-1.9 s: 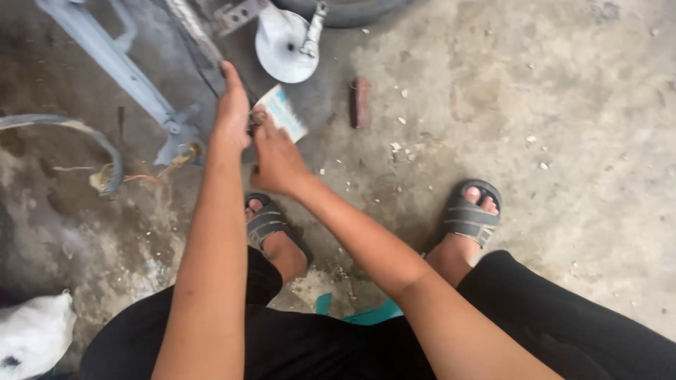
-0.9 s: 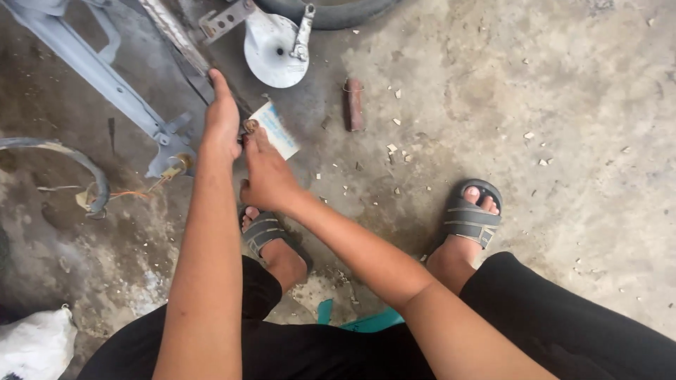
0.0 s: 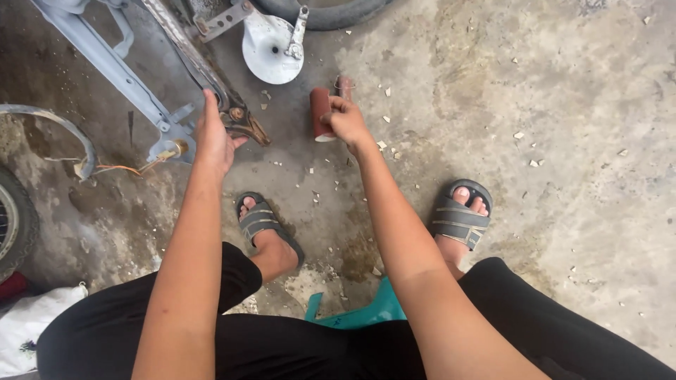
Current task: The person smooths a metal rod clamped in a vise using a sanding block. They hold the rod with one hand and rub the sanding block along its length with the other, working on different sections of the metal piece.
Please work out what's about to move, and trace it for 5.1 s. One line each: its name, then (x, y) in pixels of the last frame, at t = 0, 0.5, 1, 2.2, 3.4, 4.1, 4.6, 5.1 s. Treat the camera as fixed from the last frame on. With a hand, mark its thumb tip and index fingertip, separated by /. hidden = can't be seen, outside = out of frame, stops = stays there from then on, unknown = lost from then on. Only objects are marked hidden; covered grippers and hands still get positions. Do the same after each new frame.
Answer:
folded red sandpaper with white backing: (322, 114) (296, 124) (284, 140) (218, 146) (219, 96) (230, 98) (226, 183) (218, 114)
left hand: (206, 84)/(214, 98) (208, 187)/(204, 169) (252, 198)/(242, 183) (226, 140)/(242, 138) (228, 89)/(212, 94) (234, 83)/(221, 90) (225, 169)/(219, 177) (220, 95)/(201, 99)
right hand: (320, 118)/(316, 105) (299, 121)/(293, 114) (287, 142)/(285, 139) (223, 191)/(227, 158) (248, 81)/(249, 97) (246, 84)/(252, 100) (235, 87)/(244, 101) (221, 95)/(237, 107)

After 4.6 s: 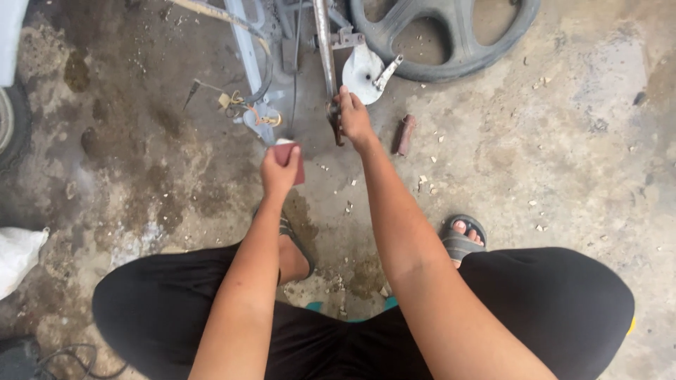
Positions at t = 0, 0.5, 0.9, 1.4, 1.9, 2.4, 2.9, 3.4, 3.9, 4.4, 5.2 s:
folded red sandpaper with white backing: (289, 161) (316, 102) (315, 99) (320, 131) (316, 104) (316, 108) (309, 119) (308, 109) (317, 97) stops
left hand: (296, 149)/(283, 154) (327, 88)/(307, 86) (323, 85)/(307, 83) (328, 119)/(313, 123) (324, 87)/(311, 96) (324, 93)/(314, 101) (323, 111)/(300, 105) (319, 96)/(302, 96) (326, 89)/(310, 83) stops

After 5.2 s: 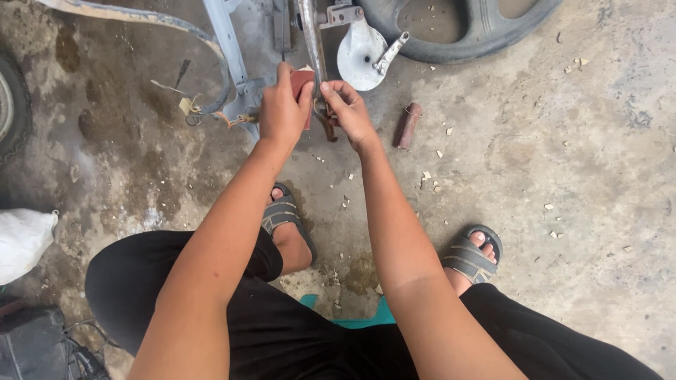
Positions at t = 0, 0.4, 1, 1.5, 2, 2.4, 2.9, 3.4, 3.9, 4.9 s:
folded red sandpaper with white backing: (302, 90) (305, 87) (314, 77) (308, 80) (296, 136) (310, 124) (301, 97) (307, 111) (293, 157) (306, 83)
left hand: (309, 83)/(293, 78) (314, 84)/(296, 70) (319, 83)/(305, 73) (319, 80)/(302, 69) (303, 125)/(282, 124) (318, 117)/(280, 112) (309, 84)/(290, 95) (318, 100)/(291, 99) (297, 147)/(283, 153) (315, 80)/(293, 62)

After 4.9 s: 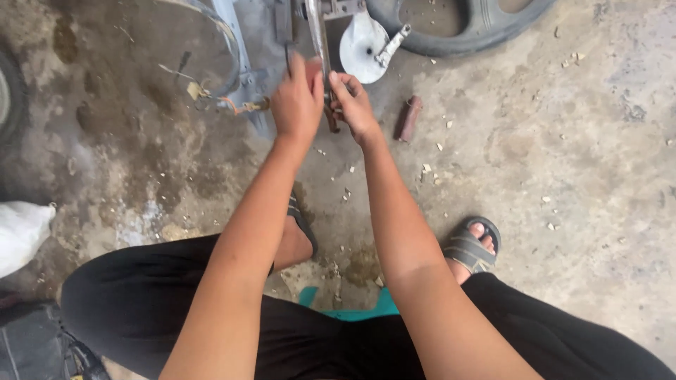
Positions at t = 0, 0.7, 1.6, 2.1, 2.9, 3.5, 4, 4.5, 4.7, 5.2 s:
folded red sandpaper with white backing: (311, 76) (309, 82) (318, 89) (308, 78) (296, 128) (302, 123) (308, 83) (314, 103) (313, 89) (310, 138)
left hand: (319, 73)/(297, 55) (317, 78)/(297, 71) (331, 84)/(307, 83) (316, 71)/(297, 72) (303, 115)/(284, 121) (307, 112)/(289, 118) (317, 74)/(298, 80) (324, 94)/(301, 94) (325, 78)/(300, 75) (316, 133)/(302, 130)

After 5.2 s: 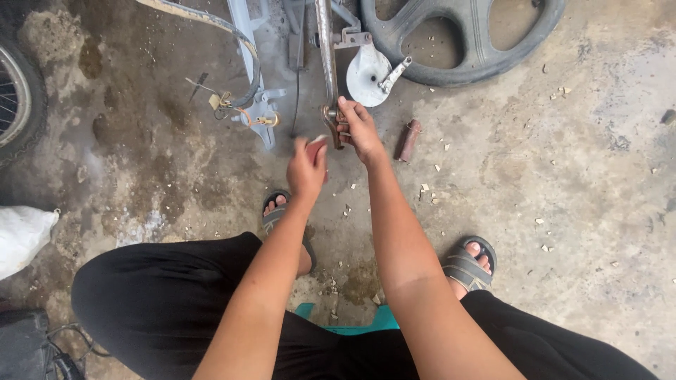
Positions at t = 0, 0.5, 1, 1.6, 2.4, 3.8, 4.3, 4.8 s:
folded red sandpaper with white backing: (316, 151) (318, 106) (305, 130) (317, 110) (315, 102) (312, 172) (310, 108) (324, 100)
left hand: (322, 147)/(308, 143) (329, 97)/(305, 100) (307, 118)/(295, 124) (329, 93)/(317, 102) (320, 82)/(310, 94) (321, 163)/(309, 164) (317, 97)/(303, 100) (329, 104)/(316, 96)

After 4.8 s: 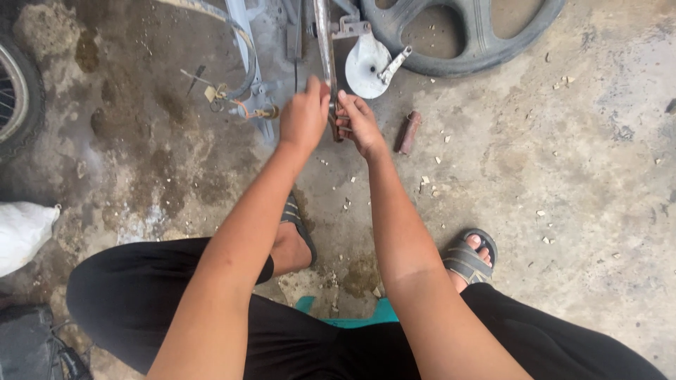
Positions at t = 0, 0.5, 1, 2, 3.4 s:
folded red sandpaper with white backing: (323, 93) (304, 167) (280, 179) (298, 190) (278, 220)
left hand: (328, 97)/(315, 89) (313, 166)/(298, 164) (286, 169)/(269, 156) (300, 172)/(282, 151) (262, 154)/(271, 136)
right hand: (340, 90)/(339, 102) (341, 90)/(340, 102) (364, 121)/(359, 136) (319, 191)/(325, 176) (304, 157)/(320, 126)

